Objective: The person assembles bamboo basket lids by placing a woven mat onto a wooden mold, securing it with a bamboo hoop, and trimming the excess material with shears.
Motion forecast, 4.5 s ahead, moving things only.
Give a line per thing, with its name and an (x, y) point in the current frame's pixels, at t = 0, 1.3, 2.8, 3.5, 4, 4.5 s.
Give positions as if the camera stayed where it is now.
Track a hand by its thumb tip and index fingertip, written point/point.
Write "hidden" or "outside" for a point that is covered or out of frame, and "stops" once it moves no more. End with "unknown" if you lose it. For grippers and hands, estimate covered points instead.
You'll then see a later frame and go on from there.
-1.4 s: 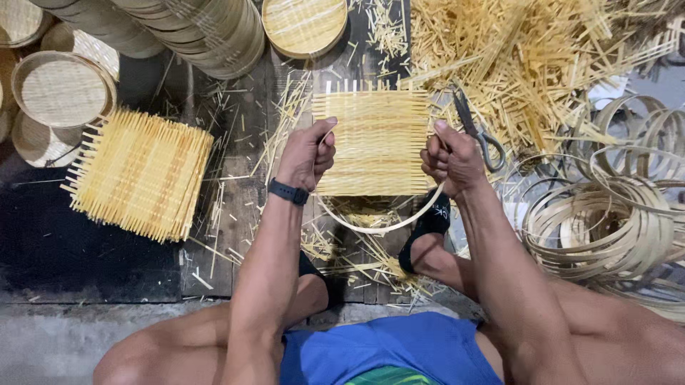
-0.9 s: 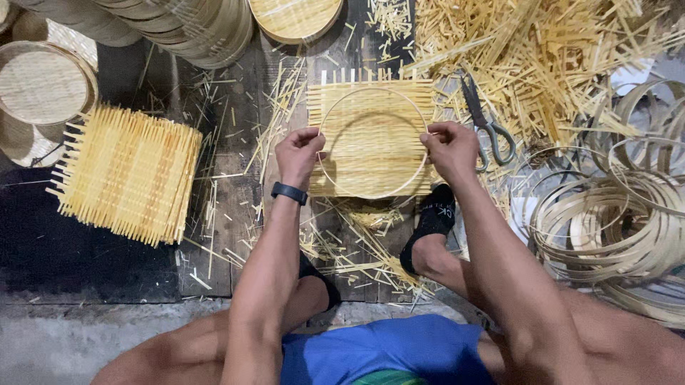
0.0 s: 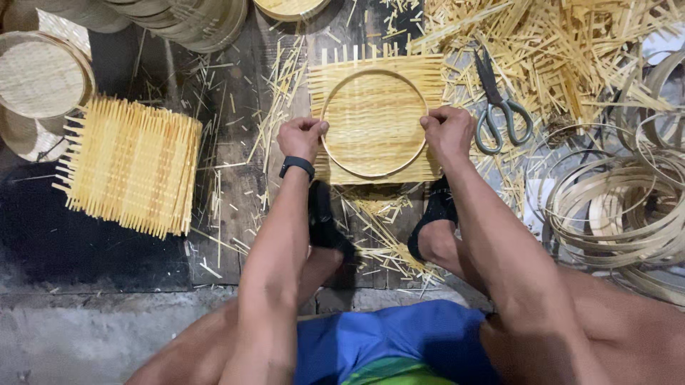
woven bamboo mat: (375, 121) (401, 111) (376, 135) (368, 138) (371, 143) (379, 102)
bamboo hoop: (374, 123) (390, 125) (376, 132) (369, 134) (372, 138) (378, 102)
left hand: (324, 125)/(317, 123) (376, 84)/(374, 78) (378, 70)/(367, 85) (373, 79)/(359, 92) (342, 84)/(341, 104) (361, 111)/(343, 103)
right hand: (425, 118)/(430, 113) (354, 184)/(354, 141) (402, 78)/(403, 98) (387, 74)/(397, 112) (357, 74)/(373, 92) (568, 84)/(575, 95)

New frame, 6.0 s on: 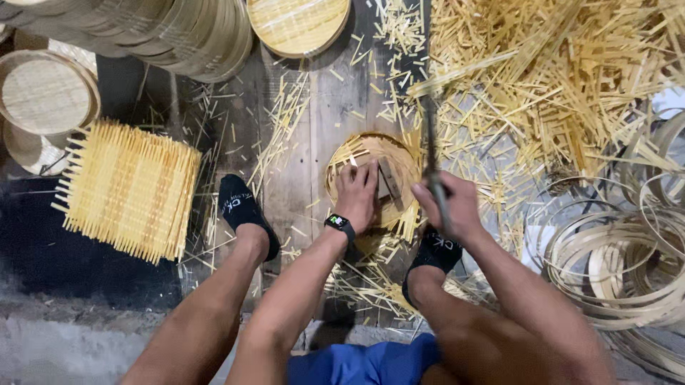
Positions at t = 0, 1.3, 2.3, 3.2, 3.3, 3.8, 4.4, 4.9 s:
woven bamboo mat: (375, 182) (390, 177) (391, 179) (393, 190) stops
bamboo hoop: (375, 182) (390, 177) (391, 179) (393, 190) stops
round wooden mold: (379, 184) (393, 177) (393, 180) (394, 190) (392, 190) stops
large metal shears: (432, 166) (462, 168) (458, 157) (443, 159) (440, 159) (442, 162) (454, 165) (455, 164)
left hand: (369, 198)/(375, 161) (417, 195)/(398, 149) (407, 200)/(384, 147) (409, 207)/(413, 165) (403, 211)/(414, 172) (417, 198)/(387, 162) (405, 214)/(410, 170) (405, 215)/(416, 197)
right hand: (412, 189)/(423, 192) (471, 174)/(482, 169) (456, 170)/(479, 162) (446, 177)/(470, 158) (446, 176)/(470, 170) (445, 177)/(468, 163) (463, 181)/(476, 174) (454, 177)/(471, 166)

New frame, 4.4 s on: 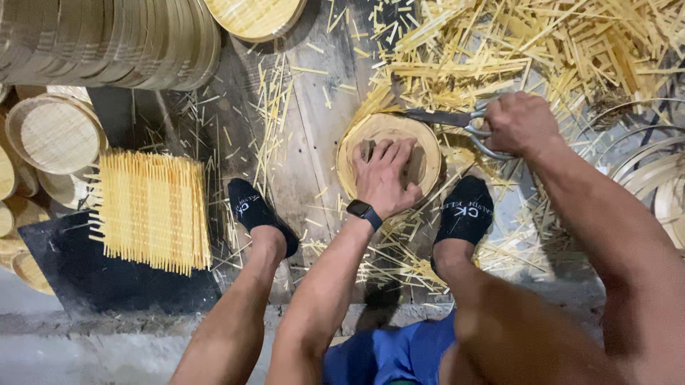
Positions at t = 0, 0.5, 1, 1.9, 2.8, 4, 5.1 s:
woven bamboo mat: (390, 163) (391, 163) (390, 169) (395, 173) (409, 178) (391, 141) (379, 130)
bamboo hoop: (390, 163) (391, 163) (390, 169) (395, 173) (409, 178) (391, 141) (379, 130)
round wooden mold: (391, 163) (390, 163) (389, 170) (395, 176) (407, 181) (393, 140) (401, 134)
large metal shears: (460, 120) (459, 119) (445, 126) (454, 119) (529, 81) stops
left hand: (412, 186)/(409, 136) (413, 186)/(423, 163) (423, 195)/(415, 193) (446, 214)/(428, 208) (396, 130)/(387, 127) (374, 172)/(381, 171) (363, 128)/(369, 114)
right hand: (482, 130)/(499, 118) (470, 128)/(491, 110) (463, 134)/(479, 111) (474, 129)/(492, 122) (438, 155)/(446, 152) (437, 158)/(434, 166) (397, 169)/(446, 118)

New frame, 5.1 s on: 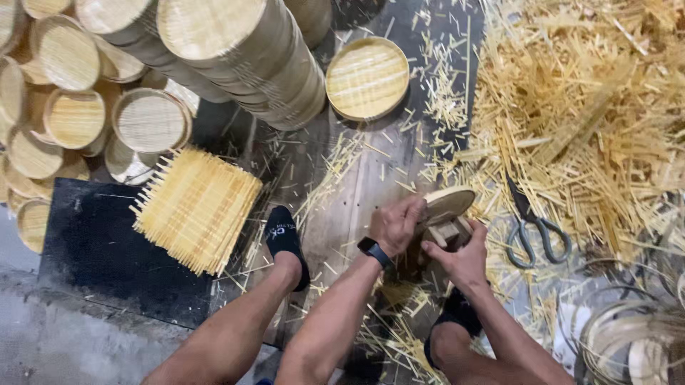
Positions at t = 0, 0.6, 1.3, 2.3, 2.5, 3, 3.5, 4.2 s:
woven bamboo mat: (441, 205) (397, 204) (369, 76) (367, 76) (367, 76) (363, 78) stops
bamboo hoop: (441, 205) (397, 204) (369, 76) (367, 76) (367, 76) (363, 78) stops
round wooden mold: (445, 216) (497, 250) (501, 269) (431, 230) (422, 229) (412, 220) stops
left hand: (422, 202)/(422, 196) (391, 189)/(390, 180) (368, 124)/(379, 117) (394, 216)/(393, 209) (379, 208)/(371, 200) (337, 100)/(333, 108) (338, 113)/(333, 108) (252, 226)/(224, 200)
right hand: (427, 244)/(470, 220) (514, 269)/(522, 245) (515, 287)/(530, 267) (477, 237)/(452, 229) (460, 243)/(452, 241) (428, 110)/(433, 94) (406, 80)/(404, 74) (523, 299)/(530, 284)

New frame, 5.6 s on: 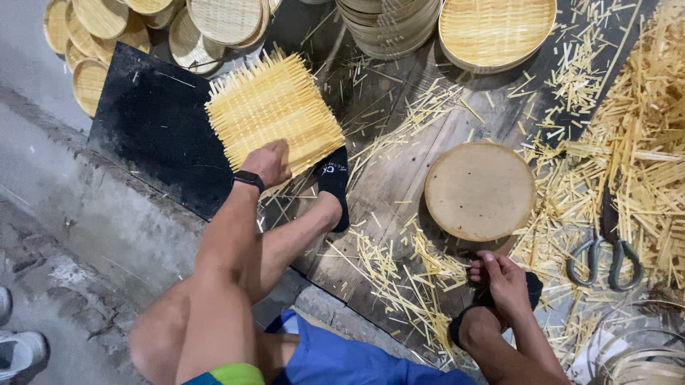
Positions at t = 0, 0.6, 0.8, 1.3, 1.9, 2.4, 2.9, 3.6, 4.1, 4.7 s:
woven bamboo mat: (275, 115) (478, 184) (474, 186) (471, 192) stops
bamboo hoop: hidden hidden hidden hidden (678, 334) (613, 296) (540, 308) (519, 251) (488, 218) (464, 190)
left hand: (286, 169)/(280, 142) (441, 234)/(465, 228) (437, 216)/(441, 203) (421, 183)/(415, 178) (439, 162)/(422, 136) (603, 264)/(626, 249) (541, 172)/(514, 229) (482, 155)/(484, 183) (455, 139)/(433, 160) (418, 166)/(417, 156)
right hand: (488, 255)/(478, 255) (539, 223)/(523, 216) (509, 214)/(509, 214) (511, 227)/(516, 232) (625, 341)/(625, 339) (652, 284)/(679, 274) (532, 232)/(541, 218) (655, 207)/(605, 216) (605, 188)/(609, 229) (517, 201)/(528, 194)

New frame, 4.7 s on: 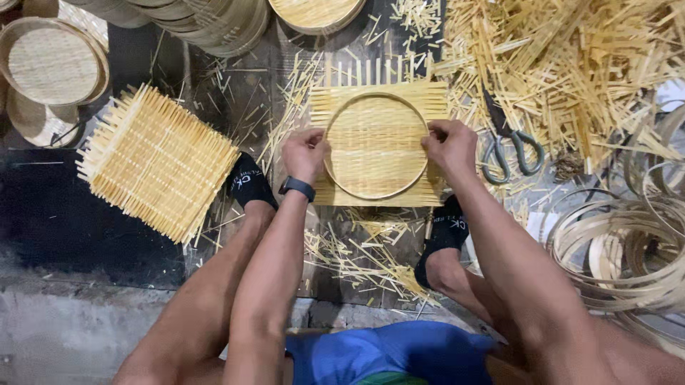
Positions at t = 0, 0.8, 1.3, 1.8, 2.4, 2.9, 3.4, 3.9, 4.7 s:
large metal shears: (504, 134) (504, 134) (504, 134) (504, 134) (504, 134) (504, 134) (504, 134) (509, 136) (491, 166)
woven bamboo mat: (378, 142) (378, 142) (378, 142) (378, 142) (395, 132) (384, 146) (372, 134) (383, 150) (385, 157)
bamboo hoop: (376, 145) (380, 141) (382, 146) (377, 147) (387, 142) (384, 145) (371, 135) (379, 148) (385, 158)
left hand: (325, 139)/(320, 130) (327, 142)/(323, 135) (334, 151)/(327, 143) (327, 144)/(321, 138) (374, 96)/(373, 97) (378, 91)/(371, 98) (378, 103)/(363, 87) (361, 198)/(362, 172) (392, 175)/(418, 165)
right hand: (424, 136)/(431, 125) (433, 130)/(437, 122) (433, 133)/(437, 130) (429, 131)/(432, 128) (355, 195)/(351, 166) (396, 94)/(396, 91) (488, 57)/(488, 63) (504, 172)/(530, 155) (475, 183)/(479, 190)

